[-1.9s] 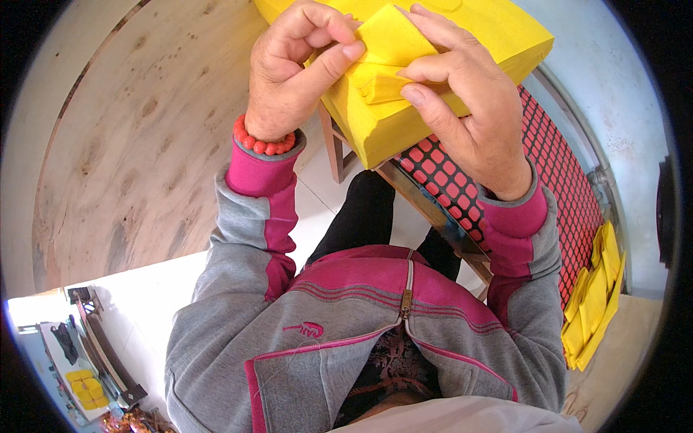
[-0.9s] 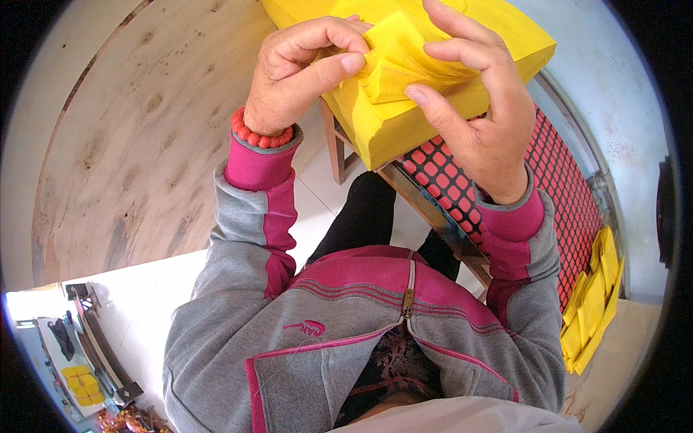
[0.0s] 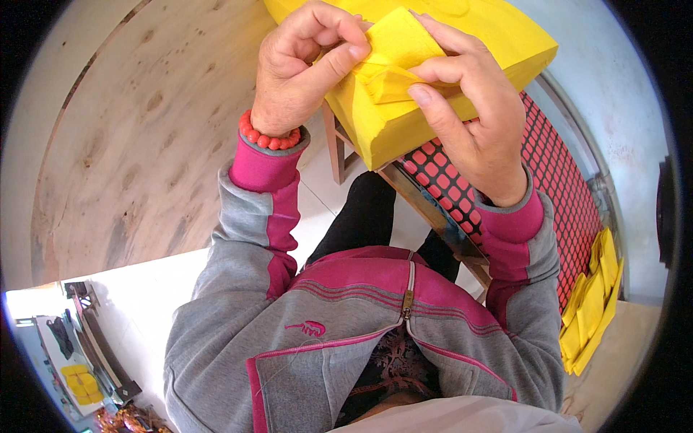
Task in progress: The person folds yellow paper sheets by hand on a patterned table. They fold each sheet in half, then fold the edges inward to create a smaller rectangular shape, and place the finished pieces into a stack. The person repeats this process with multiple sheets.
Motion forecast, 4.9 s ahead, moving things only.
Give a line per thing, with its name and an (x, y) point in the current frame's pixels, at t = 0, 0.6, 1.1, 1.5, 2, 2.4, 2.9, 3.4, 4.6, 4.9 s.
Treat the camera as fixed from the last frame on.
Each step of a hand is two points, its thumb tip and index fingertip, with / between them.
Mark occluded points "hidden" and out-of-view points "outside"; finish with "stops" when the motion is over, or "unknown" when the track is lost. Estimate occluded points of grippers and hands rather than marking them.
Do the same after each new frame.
thin bunch of yellow paper sheets: (407, 32) (406, 32) (407, 32) (407, 32) (411, 36) (409, 38) (374, 89) (401, 45) (440, 48) (441, 32)
left hand: (348, 48)/(357, 43) (348, 77)/(371, 63) (361, 73)/(369, 63) (359, 66)/(363, 66) (335, 46)/(341, 40) (346, 50)/(340, 36) (353, 86)/(356, 69) (333, 51)/(350, 53) (356, 55)/(385, 62) (360, 52)/(389, 56)
right hand: (422, 88)/(425, 71) (421, 86)/(424, 70) (421, 85)/(425, 69) (422, 86)/(427, 68) (443, 75)/(449, 54) (426, 80)/(444, 38) (441, 60)/(453, 32) (447, 54)/(454, 24) (461, 206)/(474, 197) (445, 217)/(457, 204)

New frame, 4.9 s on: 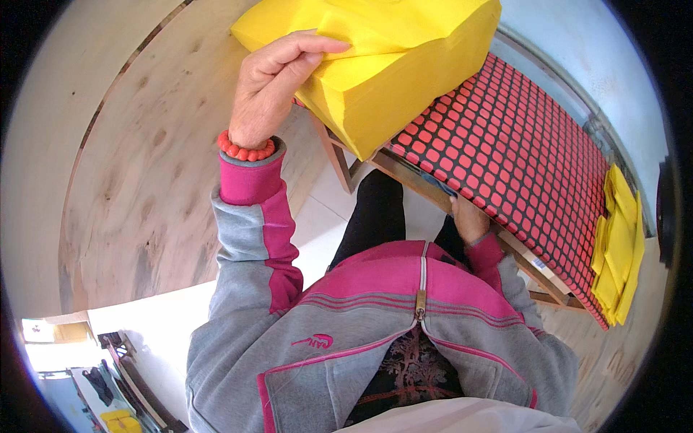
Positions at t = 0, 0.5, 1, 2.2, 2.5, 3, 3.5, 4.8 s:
thin bunch of yellow paper sheets: (374, 19) (360, 11) (352, 15) (351, 20) (351, 19) (351, 21) (349, 23) (349, 16)
left hand: (314, 56)/(339, 53) (319, 58)/(343, 55) (310, 61)/(337, 59) (310, 61)/(319, 53) (315, 71)/(323, 61) (320, 60)/(320, 57) (309, 72)/(320, 58) (314, 63)/(319, 59)
right hand: (451, 196)/(460, 181) (432, 103)/(432, 84) (382, 75)/(368, 61) (374, 64)/(370, 54) (372, 67)/(370, 56) (371, 66)/(368, 54) (370, 63)/(370, 54) (368, 65)/(369, 46)

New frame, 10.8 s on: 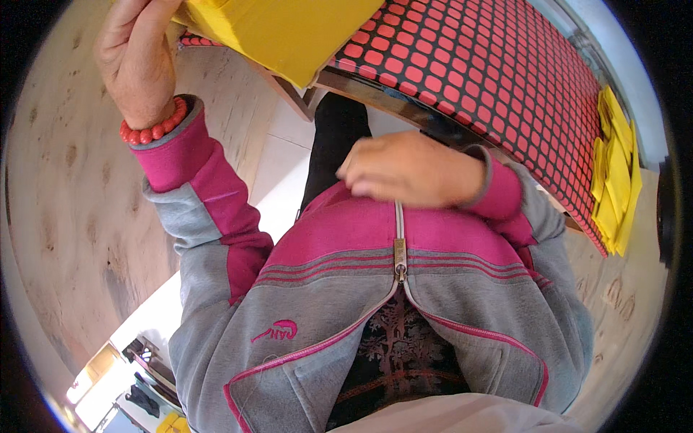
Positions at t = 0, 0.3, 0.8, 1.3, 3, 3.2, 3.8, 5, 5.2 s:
thin bunch of yellow paper sheets: (195, 9) outside outside outside outside outside outside stops
left hand: (165, 2)/outside outside (139, 22)/outside (144, 13)/outside outside outside outside (191, 6)/outside (195, 2)/outside
right hand: (361, 193)/(362, 186) (404, 111)/(407, 105) (414, 98)/(410, 87) (410, 98)/(408, 87) outside outside outside outside outside

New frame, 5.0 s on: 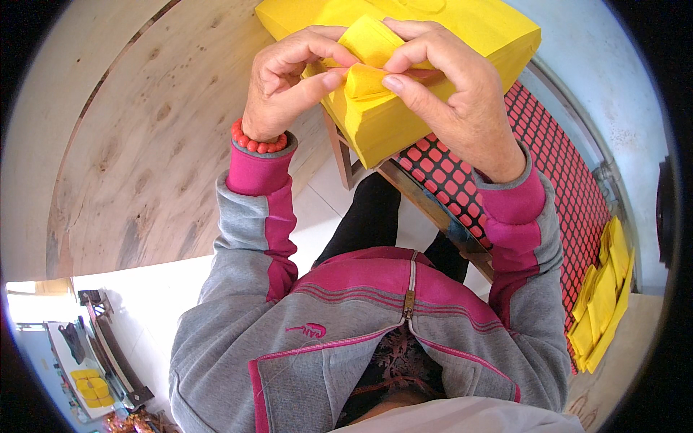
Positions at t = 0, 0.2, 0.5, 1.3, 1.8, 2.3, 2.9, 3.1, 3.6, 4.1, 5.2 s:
left hand: (332, 78)/(349, 65) (336, 77)/(348, 67) (338, 74)/(344, 68) (343, 77)/(344, 66) (347, 82)/(346, 64) (350, 67)/(348, 60) (336, 62)/(344, 56) (327, 75)/(351, 64) (326, 83)/(350, 69) (332, 80)/(350, 69) (331, 78)/(346, 66)
right hand: (394, 79)/(400, 69) (395, 78)/(399, 69) (397, 76)/(396, 59) (393, 74)/(399, 62) (394, 71)/(400, 58) (410, 60)/(414, 46) (397, 76)/(397, 69) (396, 76)/(398, 68) (402, 77)/(404, 72) (400, 83)/(401, 71) (394, 79)/(398, 68)

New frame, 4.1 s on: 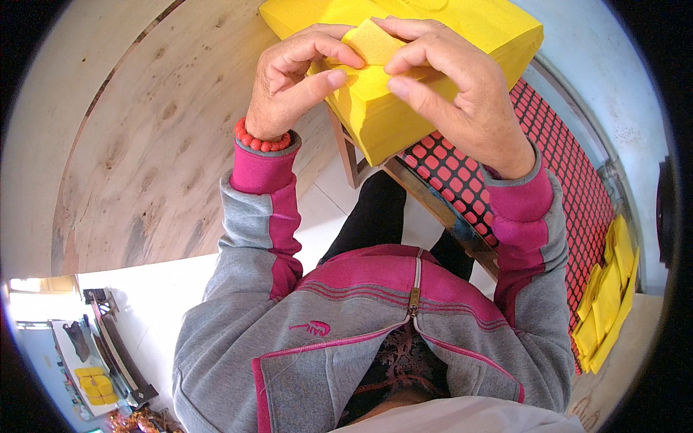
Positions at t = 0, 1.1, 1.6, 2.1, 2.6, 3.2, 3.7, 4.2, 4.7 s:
thin bunch of yellow paper sheets: (383, 32) (382, 33) (405, 28) (429, 26) (451, 17) outside outside (490, 119) (535, 187)
left hand: (337, 78)/(355, 66) (336, 76)/(351, 64) (365, 65)/(359, 21) (374, 74)/(389, 53) (377, 65)/(406, 37) outside outside (522, 248)/(539, 242) (562, 276)/(555, 264)
right hand: (404, 79)/(405, 68) (397, 76)/(402, 65) (458, 27)/(458, 8) (501, 12)/outside (577, 13)/(569, 4) (561, 14)/(546, 4) (523, 3)/(445, 31) (570, 116)/(555, 98) (572, 182)/(569, 178)

